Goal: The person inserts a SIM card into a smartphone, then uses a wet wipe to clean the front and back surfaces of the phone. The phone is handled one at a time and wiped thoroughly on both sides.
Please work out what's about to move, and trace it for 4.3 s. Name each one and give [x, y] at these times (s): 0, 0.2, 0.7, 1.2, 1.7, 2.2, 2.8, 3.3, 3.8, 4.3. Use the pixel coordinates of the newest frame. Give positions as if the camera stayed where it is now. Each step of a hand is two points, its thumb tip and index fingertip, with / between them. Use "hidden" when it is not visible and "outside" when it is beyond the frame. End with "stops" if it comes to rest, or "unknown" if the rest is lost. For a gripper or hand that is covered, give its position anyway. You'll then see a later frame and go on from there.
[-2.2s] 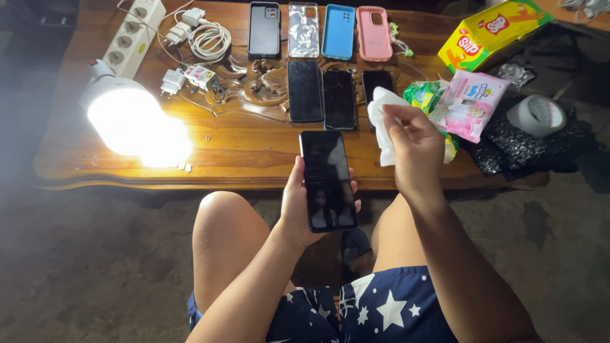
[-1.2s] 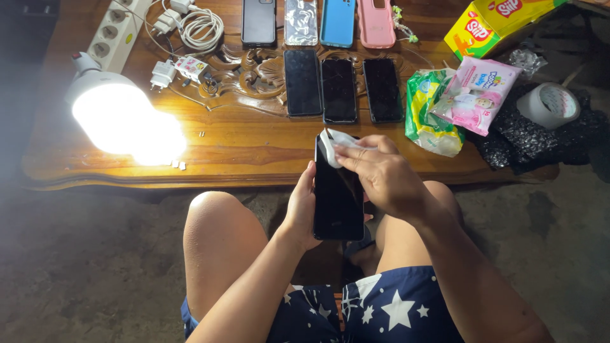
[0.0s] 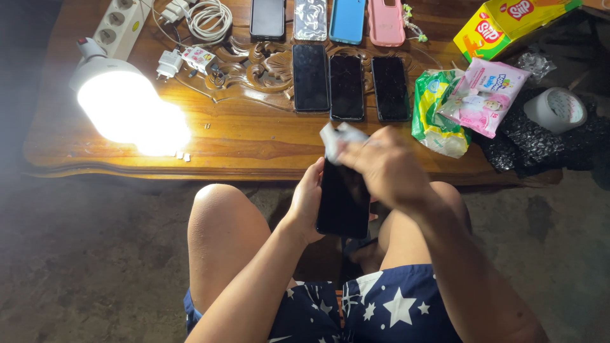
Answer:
dark blue smartphone: [345, 187] [340, 182] [331, 174] [328, 167] [324, 165] [317, 162] [312, 160] [314, 160] [318, 162] [327, 168]
white wet wipe: [339, 140] [340, 152] [351, 158] [328, 159] [313, 174] [308, 193] [325, 179] [330, 179] [324, 183] [334, 139]
left hand: [322, 160]/[361, 167] [316, 157]/[357, 162] [305, 149]/[348, 151] [302, 145]/[335, 152] [296, 146]/[333, 155] [291, 143]/[331, 147] [284, 142]/[324, 143] [285, 142]/[327, 143] [291, 142]/[328, 147] [301, 145]/[336, 151]
right hand: [355, 165]/[337, 154] [366, 176]/[343, 159] [372, 174]/[357, 166] [351, 170]/[331, 156] [327, 194]/[307, 183] [329, 217]/[309, 208] [346, 210]/[325, 195] [357, 202]/[333, 190] [364, 203]/[333, 198] [359, 167]/[336, 158]

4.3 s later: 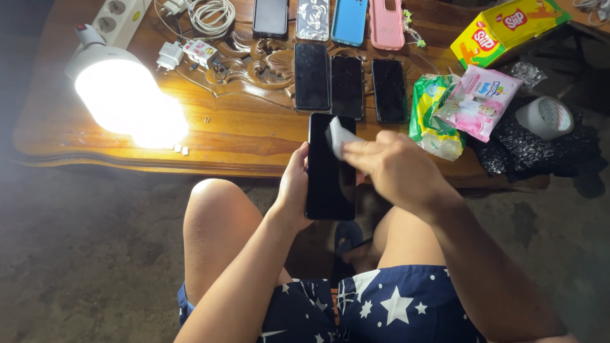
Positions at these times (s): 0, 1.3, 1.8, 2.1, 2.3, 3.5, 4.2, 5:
dark blue smartphone: [332, 167] [338, 170] [337, 168] [339, 164] [334, 156] [312, 150] [314, 156] [314, 156]
white wet wipe: [342, 138] [352, 115] [360, 125] [366, 117] [355, 117] [334, 108] [323, 125] [321, 104]
left hand: [306, 143]/[341, 151] [314, 147]/[351, 154] [314, 142]/[352, 154] [314, 141]/[354, 149] [311, 132]/[346, 137] [287, 130]/[315, 131] [289, 134]/[312, 135] [292, 134]/[320, 138]
right hand: [365, 167]/[343, 158] [372, 145]/[349, 131] [381, 156]/[358, 144] [384, 147]/[362, 130] [374, 143]/[352, 131] [339, 141]/[317, 114] [340, 158]/[312, 144] [323, 141]/[303, 123]

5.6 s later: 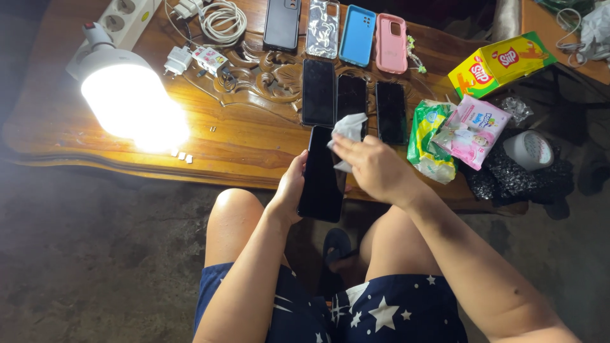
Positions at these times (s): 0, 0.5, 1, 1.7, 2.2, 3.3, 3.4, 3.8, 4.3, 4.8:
white wet wipe: [348, 134] [353, 140] [336, 173] [321, 184] [316, 181] [332, 152] [338, 145] [336, 168] [352, 202] [352, 202]
left hand: [305, 151]/[336, 158] [304, 152]/[329, 158] [298, 151]/[325, 155] [298, 151]/[329, 158] [301, 152]/[327, 160] [310, 158]/[339, 167] [308, 159]/[336, 166] [296, 151]/[324, 157] [293, 150]/[322, 157] [338, 169]/[319, 161]
right hand: [352, 162]/[331, 145] [357, 169]/[338, 155] [349, 216]/[332, 203] [345, 224]/[315, 209] [344, 218]/[313, 207] [349, 189]/[317, 170] [349, 187]/[319, 166] [353, 209]/[326, 187] [341, 196]/[336, 183] [338, 204]/[344, 184]

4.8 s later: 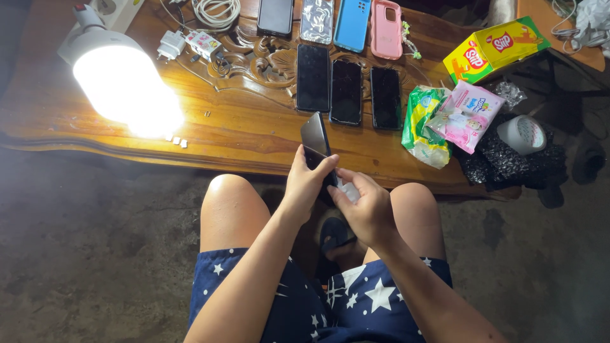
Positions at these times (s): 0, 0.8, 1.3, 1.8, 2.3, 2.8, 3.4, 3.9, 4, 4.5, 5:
dark blue smartphone: [319, 154] [345, 174] [340, 173] [340, 173] [342, 153] [342, 146] [337, 144] [336, 144] [333, 143] [336, 144] [339, 149]
white wet wipe: [347, 190] [362, 163] [354, 163] [361, 124] [366, 100] [373, 93] [361, 105] [356, 106] [352, 107] [349, 116] [370, 113]
left hand: [333, 158]/[316, 151] [333, 161]/[354, 165] [324, 158]/[349, 172] [331, 153]/[355, 166] [335, 136]/[354, 154] [336, 134]/[353, 150] [336, 133]/[349, 147] [350, 153]/[351, 143] [348, 153]/[349, 140] [348, 152]/[349, 143] [351, 161]/[356, 143]
right hand: [334, 192]/[339, 173] [364, 169]/[367, 159] [350, 174]/[347, 161] [359, 136]/[359, 126] [363, 110]/[362, 99] [368, 106]/[368, 93] [358, 118]/[354, 103] [354, 118]/[352, 107] [353, 121]/[350, 109] [346, 129]/[343, 118] [370, 111]/[370, 97]

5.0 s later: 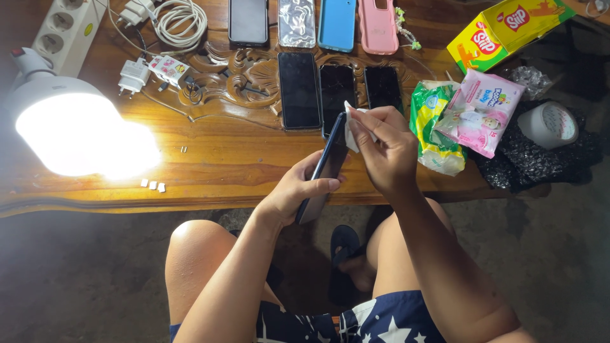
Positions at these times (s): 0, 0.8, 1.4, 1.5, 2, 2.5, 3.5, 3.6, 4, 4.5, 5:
dark blue smartphone: [322, 169] [324, 170] [326, 169] [325, 168] [322, 164] [319, 162] [296, 173] [296, 171] [301, 173] [301, 171] [299, 167]
white wet wipe: [353, 128] [357, 131] [365, 130] [363, 133] [357, 133] [354, 137] [324, 168] [324, 165] [328, 160] [328, 171] [329, 170]
left hand: [336, 186]/[343, 156] [327, 190]/[345, 153] [326, 188]/[347, 158] [324, 186]/[345, 157] [312, 170]/[340, 156] [302, 160]/[340, 154] [266, 127]/[294, 102] [265, 128]/[292, 103] [272, 130]/[298, 107] [272, 131]/[294, 107] [263, 132]/[279, 107]
right hand: [353, 124]/[351, 109] [357, 126]/[353, 111] [364, 123]/[358, 114] [363, 124]/[358, 113] [367, 121]/[352, 119] [362, 122]/[346, 124] [323, 147]/[307, 153] [322, 144]/[305, 153] [327, 140]/[310, 151] [328, 149]/[311, 157] [328, 152]/[309, 163]

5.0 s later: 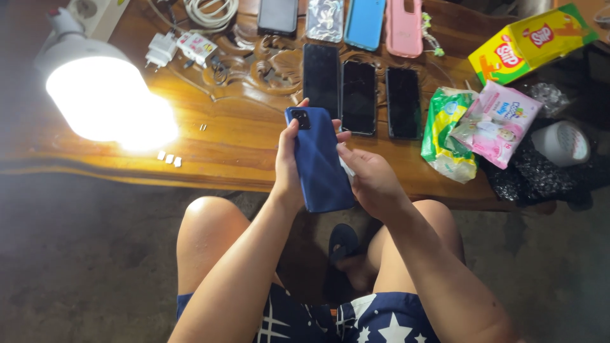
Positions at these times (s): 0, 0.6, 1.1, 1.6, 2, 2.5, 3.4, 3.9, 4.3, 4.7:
dark blue smartphone: [319, 159] [323, 162] [331, 163] [332, 167] [329, 163] [327, 161] [316, 156] [308, 149] [304, 147] [298, 144]
white wet wipe: [347, 166] [352, 158] [323, 160] [328, 170] [329, 174] [320, 160] [325, 168] [339, 181] [329, 169] [327, 159]
left hand: [290, 120]/[305, 98] [292, 121]/[304, 114] [307, 118]/[311, 117] [313, 120]/[313, 118] [308, 116]/[306, 115] [302, 117]/[304, 118] [287, 111]/[291, 114] [275, 111]/[278, 115] [267, 113]/[273, 117] [259, 117]/[274, 126]
right hand: [349, 148]/[327, 157] [350, 162]/[350, 148] [336, 174]/[319, 159] [339, 180]/[322, 169] [336, 186]/[320, 175] [331, 174]/[313, 161] [337, 183]/[317, 171] [358, 195]/[335, 182] [328, 183]/[325, 170] [327, 177]/[326, 163]

